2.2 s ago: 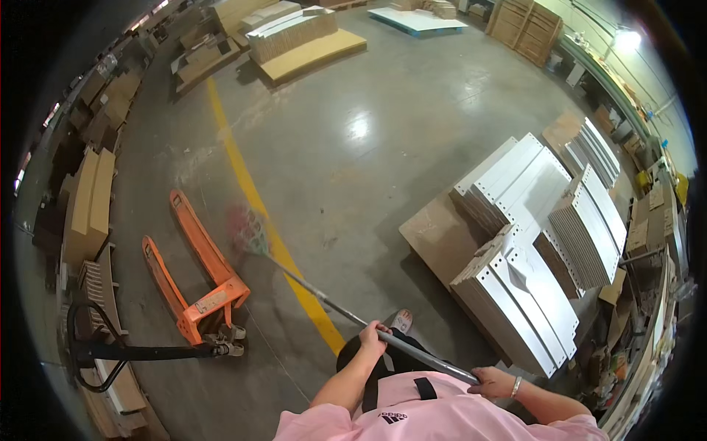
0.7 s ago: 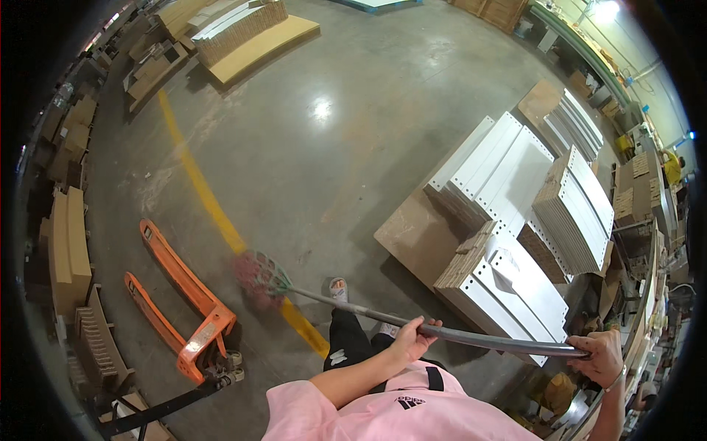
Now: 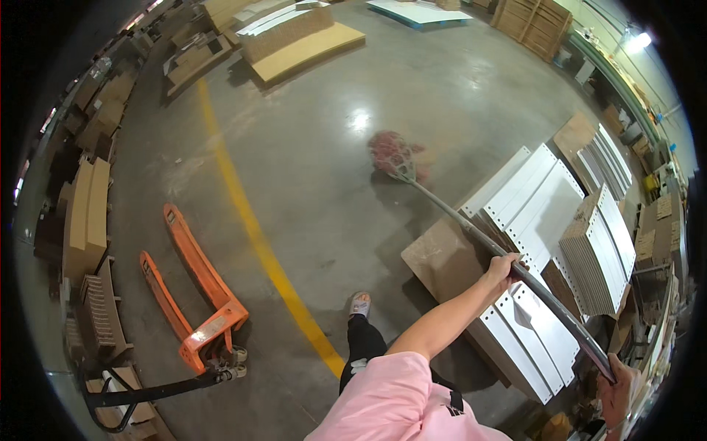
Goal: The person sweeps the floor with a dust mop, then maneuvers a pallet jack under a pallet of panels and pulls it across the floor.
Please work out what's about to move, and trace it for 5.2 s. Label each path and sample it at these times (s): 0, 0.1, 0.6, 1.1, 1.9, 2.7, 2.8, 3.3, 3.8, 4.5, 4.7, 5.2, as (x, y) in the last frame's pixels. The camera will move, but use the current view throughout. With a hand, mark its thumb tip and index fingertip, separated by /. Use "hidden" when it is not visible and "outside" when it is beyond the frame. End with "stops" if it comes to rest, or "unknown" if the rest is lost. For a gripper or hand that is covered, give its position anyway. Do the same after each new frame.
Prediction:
long-handled dust mop with red head: (470, 228) (453, 225) (237, 218) (163, 169) (133, 176) (201, 132) (208, 128) (207, 110) (142, 151) (176, 130) (198, 115) (220, 111)
left hand: (517, 254)/(520, 259) (506, 251)/(509, 256) (293, 227)/(298, 230) (196, 182)/(198, 182) (156, 190)/(156, 190) (228, 158)/(230, 159) (236, 157)/(238, 159) (233, 140)/(232, 142) (161, 166)/(161, 167) (199, 149)/(201, 151) (221, 141)/(222, 144) (233, 146)/(234, 151)
right hand: (599, 381)/(610, 359) (606, 375)/(623, 350) (389, 263)/(389, 248) (218, 167)/(222, 160) (142, 172)/(146, 168) (160, 166)/(170, 163) (160, 162)/(171, 158) (155, 161)/(163, 159) (142, 156)/(146, 153) (148, 148)/(156, 148) (153, 147)/(161, 148) (148, 167)/(160, 165)

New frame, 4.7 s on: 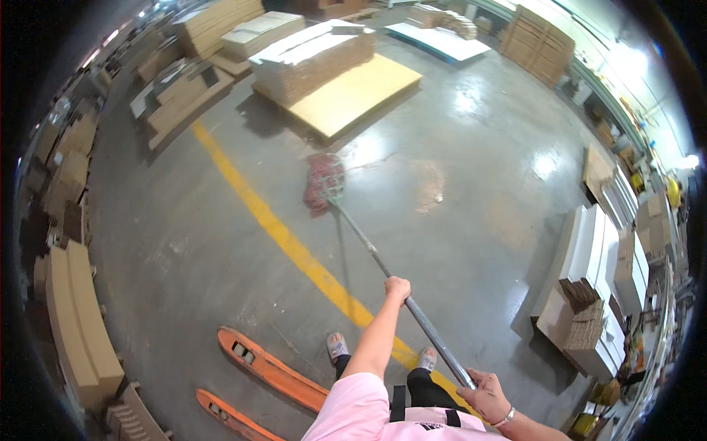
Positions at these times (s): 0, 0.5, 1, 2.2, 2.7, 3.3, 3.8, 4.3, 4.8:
long-handled dust mop with red head: (376, 256) (464, 265) (367, 350) (342, 282) (159, 298) (145, 255) (120, 225) (92, 235) (111, 233)
left hand: (404, 284)/(404, 287) (478, 309)/(474, 311) (414, 352)/(415, 354) (404, 311)/(406, 315) (207, 298)/(208, 299) (183, 263)/(186, 263) (134, 245)/(137, 249) (112, 247)/(113, 248) (131, 264)/(132, 266)
right hand: (457, 394)/(456, 381) (518, 422)/(518, 405) (538, 403)/(531, 388) (484, 423)/(479, 403) (229, 326)/(232, 311) (141, 261)/(155, 255) (90, 285)/(102, 277) (87, 258)/(93, 253) (78, 300)/(86, 292)

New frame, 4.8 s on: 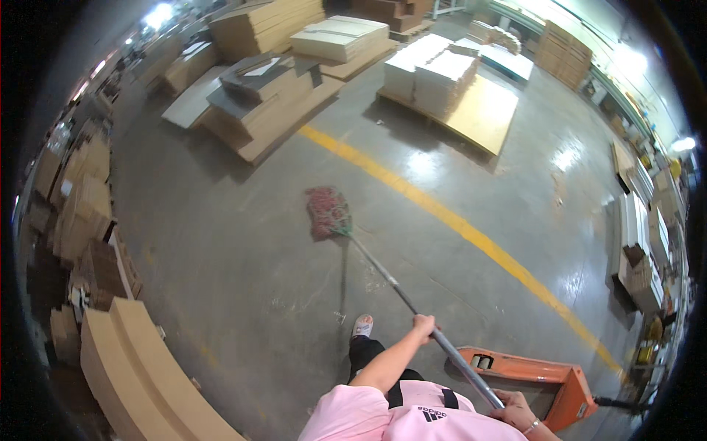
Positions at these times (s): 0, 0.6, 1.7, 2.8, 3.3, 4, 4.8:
long-handled dust mop with red head: (395, 287) (385, 167) (469, 179) (419, 190) (367, 180) (447, 239) (224, 251)
left hand: (434, 319)/(435, 321) (406, 213)/(400, 212) (468, 223)/(464, 221) (427, 256)/(421, 252) (374, 217)/(374, 219) (453, 296)/(450, 298) (251, 274)/(252, 276)
right hand: (486, 413)/(487, 389) (428, 280)/(429, 270) (466, 251)/(470, 249) (434, 340)/(445, 322) (395, 260)/(393, 254) (433, 402)/(442, 383) (246, 322)/(250, 323)

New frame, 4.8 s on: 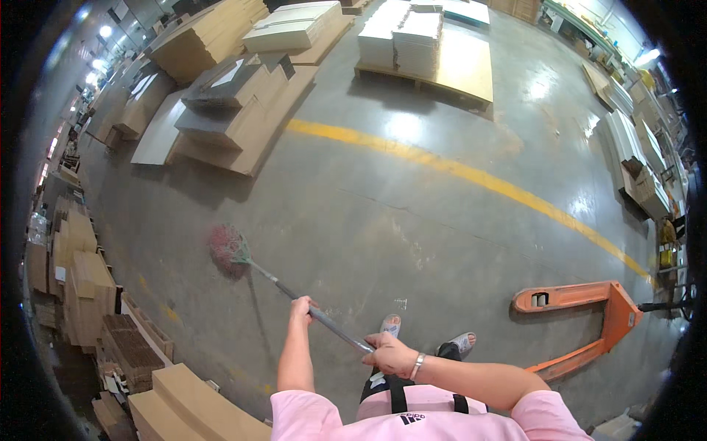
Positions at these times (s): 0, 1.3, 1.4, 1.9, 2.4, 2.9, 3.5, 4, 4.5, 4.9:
long-handled dust mop with red head: (281, 287) (534, 286) (519, 305) (528, 330) (598, 238) (610, 237) (614, 202) (623, 147) (620, 113) (627, 128)
left hand: (311, 299)/(313, 301) (519, 293)/(518, 296) (504, 310)/(503, 314) (513, 335)/(510, 333) (582, 257)/(583, 258) (574, 266)/(576, 269) (590, 224)/(590, 225) (615, 170)/(614, 171) (621, 135)/(621, 137) (632, 148)/(632, 150)
right hand: (366, 362)/(369, 360) (608, 411)/(604, 392) (615, 400)/(607, 386) (654, 339)/(647, 357) (676, 320)/(668, 337) unknown

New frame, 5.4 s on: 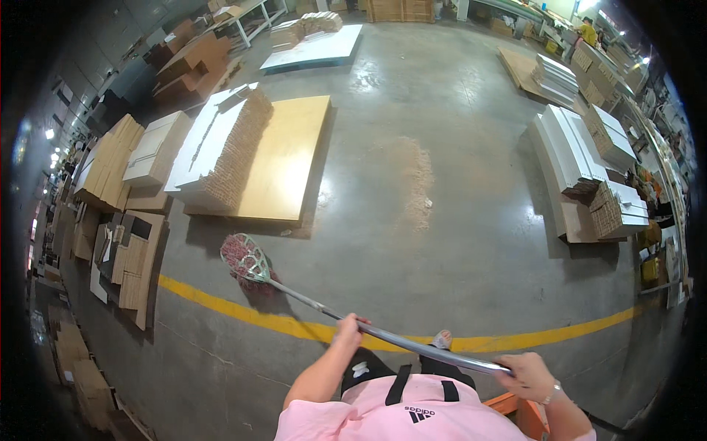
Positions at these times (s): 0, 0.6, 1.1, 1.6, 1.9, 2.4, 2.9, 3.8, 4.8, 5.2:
long-handled dust mop with red head: (327, 311) (249, 289) (258, 337) (312, 384) (331, 403) (378, 304) (433, 206) (514, 126) (517, 81) (526, 86)
left hand: (356, 316)/(358, 316) (286, 298)/(288, 299) (297, 339)/(299, 342) (354, 374)/(358, 373) (372, 379)/(375, 378) (408, 298)/(411, 298) (451, 233)/(453, 235) (506, 172)/(506, 175) (520, 100)/(522, 102) (532, 105)/(534, 109)
right hand: (498, 373)/(499, 366) (281, 405)/(294, 397) outside outside outside (566, 419)/(542, 432) (630, 185)/(625, 207) (617, 94)/(620, 103) (596, 71)/(595, 73) (610, 75)/(607, 73)

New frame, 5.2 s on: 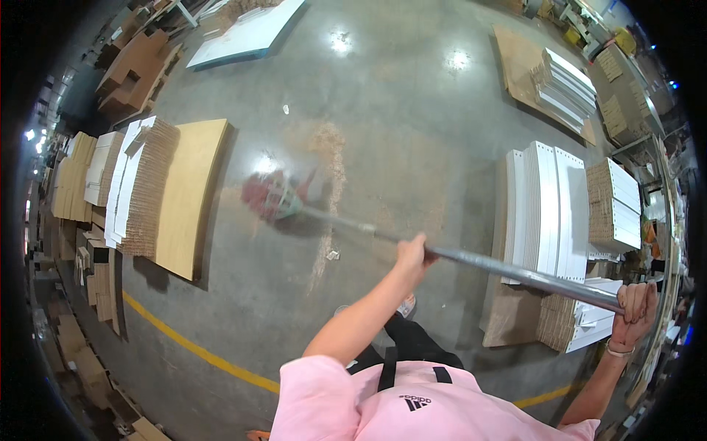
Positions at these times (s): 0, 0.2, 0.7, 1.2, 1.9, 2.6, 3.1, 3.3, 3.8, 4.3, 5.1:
long-handled dust mop with red head: (381, 234) (366, 301) (445, 272) (414, 135) (302, 237) (348, 98) (248, 169) (226, 193) (245, 119) (313, 40) outside
left hand: (423, 233)/(428, 239) (408, 290)/(412, 295) (486, 268)/(489, 271) (444, 140)/(447, 147) (346, 243)/(349, 247) (399, 121)/(399, 124) (306, 192)/(306, 195) (269, 209)/(268, 210) (296, 143)/(297, 144) (353, 72)/(354, 73) (338, 27)/(338, 27)
right hand: (651, 286)/(647, 287) (637, 270)/(631, 282) (676, 254)/(672, 277) (625, 203)/(615, 228) (570, 189)/(569, 221) (597, 107)/(590, 147) (526, 99)/(522, 124) (295, 88)/(332, 115) (314, 16)/(328, 41) outside/(365, 4) outside

